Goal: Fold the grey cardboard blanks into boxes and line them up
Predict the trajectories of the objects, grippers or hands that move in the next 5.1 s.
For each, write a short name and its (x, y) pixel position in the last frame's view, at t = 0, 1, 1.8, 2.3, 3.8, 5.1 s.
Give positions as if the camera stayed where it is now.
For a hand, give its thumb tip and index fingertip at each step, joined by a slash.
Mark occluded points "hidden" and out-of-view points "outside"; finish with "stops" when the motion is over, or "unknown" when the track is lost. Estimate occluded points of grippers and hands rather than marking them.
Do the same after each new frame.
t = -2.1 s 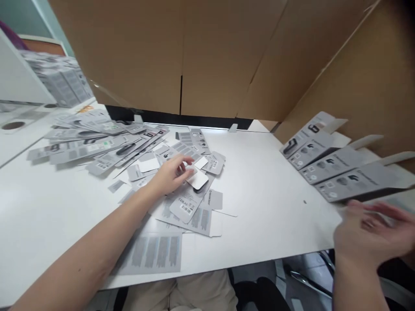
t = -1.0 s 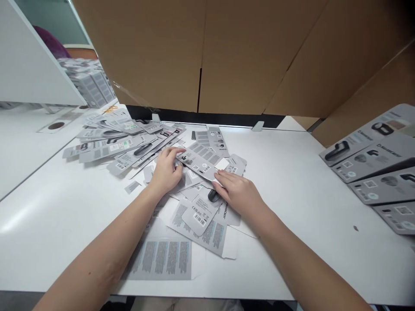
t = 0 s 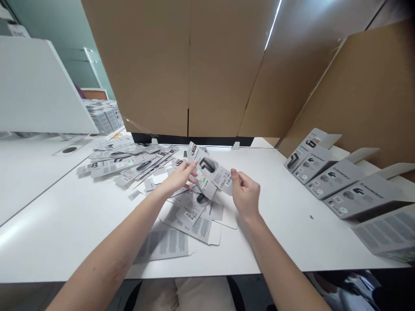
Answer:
grey printed cardboard box blank: (209, 171) (189, 187) (190, 187) (195, 187) (189, 182) (193, 191)
left hand: (199, 159)/(195, 169) (177, 169)/(197, 177) (183, 171)/(195, 177) (194, 175)/(197, 177) (196, 174)/(188, 173) (193, 173)/(188, 174)
right hand: (234, 170)/(242, 189) (202, 202)/(204, 201) (208, 198)/(199, 195) (209, 196)/(199, 185) (218, 181)/(211, 184) (204, 192)/(205, 196)

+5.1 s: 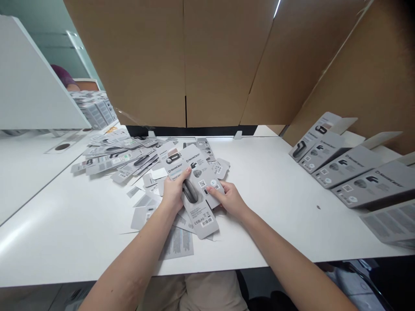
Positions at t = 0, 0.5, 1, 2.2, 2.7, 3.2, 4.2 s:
grey printed cardboard box blank: (194, 186) (194, 186) (194, 185) (191, 179) (188, 180) (186, 179) (184, 178)
left hand: (194, 166)/(188, 168) (194, 167)/(189, 167) (193, 166)/(189, 166) (188, 166)/(190, 167) (182, 165)/(190, 166) (180, 164)/(187, 167) unknown
right hand: (205, 187)/(207, 191) (207, 187)/(208, 190) (206, 186)/(207, 190) (196, 202)/(200, 174) unknown

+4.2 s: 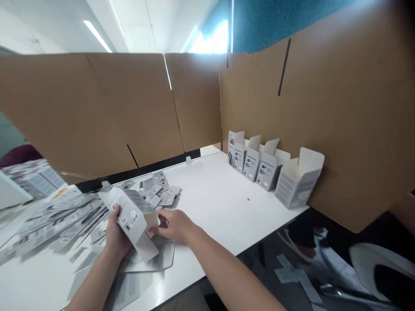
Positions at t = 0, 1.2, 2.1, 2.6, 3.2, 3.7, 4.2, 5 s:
grey printed cardboard box blank: (130, 218) (148, 200) (148, 199) (142, 202) (147, 203) (148, 203) (153, 197) (138, 203)
right hand: (147, 235)/(158, 226) (154, 216)/(156, 214) (162, 208)/(167, 214) (165, 202)/(169, 201) (163, 204)/(167, 202) (156, 210)/(166, 219) (159, 208)/(168, 220) (165, 204)/(167, 195)

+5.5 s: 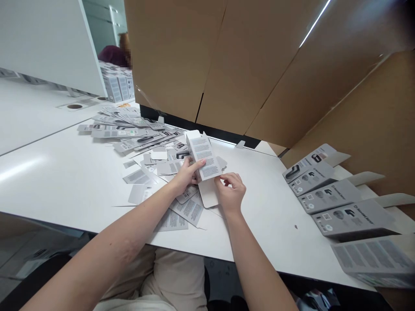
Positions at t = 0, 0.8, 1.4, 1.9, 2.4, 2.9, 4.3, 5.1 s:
grey printed cardboard box blank: (204, 159) (198, 154) (206, 160) (206, 161) (207, 161) (191, 135) (179, 163) (171, 166)
left hand: (209, 159)/(200, 159) (203, 155)/(197, 154) (212, 164)/(204, 160) (212, 163)/(204, 160) (213, 165)/(204, 161) (203, 150)/(189, 133) (186, 166)/(184, 164) unknown
right hand: (218, 176)/(216, 180) (216, 173)/(214, 176) (218, 176)/(219, 182) (216, 177)/(219, 181) (218, 178)/(219, 183) (221, 174)/(214, 178) (214, 189)/(211, 204) (205, 197)/(205, 209)

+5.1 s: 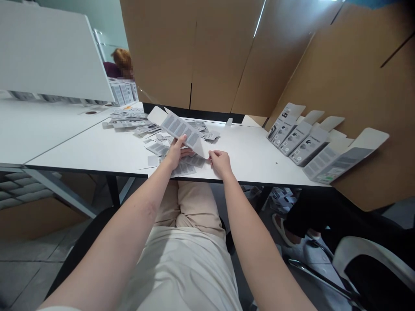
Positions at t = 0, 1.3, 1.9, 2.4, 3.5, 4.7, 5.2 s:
grey printed cardboard box blank: (180, 131) (182, 132) (185, 133) (179, 133) (188, 134) (188, 135) (191, 136)
right hand: (208, 150)/(209, 159) (207, 143)/(208, 157) (207, 144)/(209, 159) (200, 156)/(207, 141) (199, 154)/(210, 138) (199, 154)/(209, 134) (200, 152)/(206, 138)

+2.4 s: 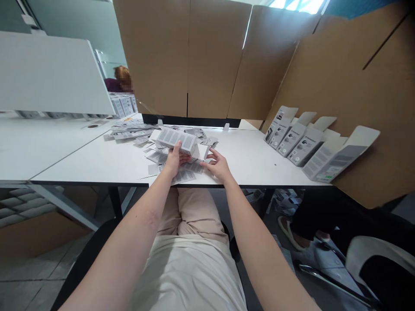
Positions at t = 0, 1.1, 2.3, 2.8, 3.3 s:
grey printed cardboard box blank: (178, 142) (186, 142) stops
left hand: (181, 139)/(185, 147) (193, 145)/(191, 149) stops

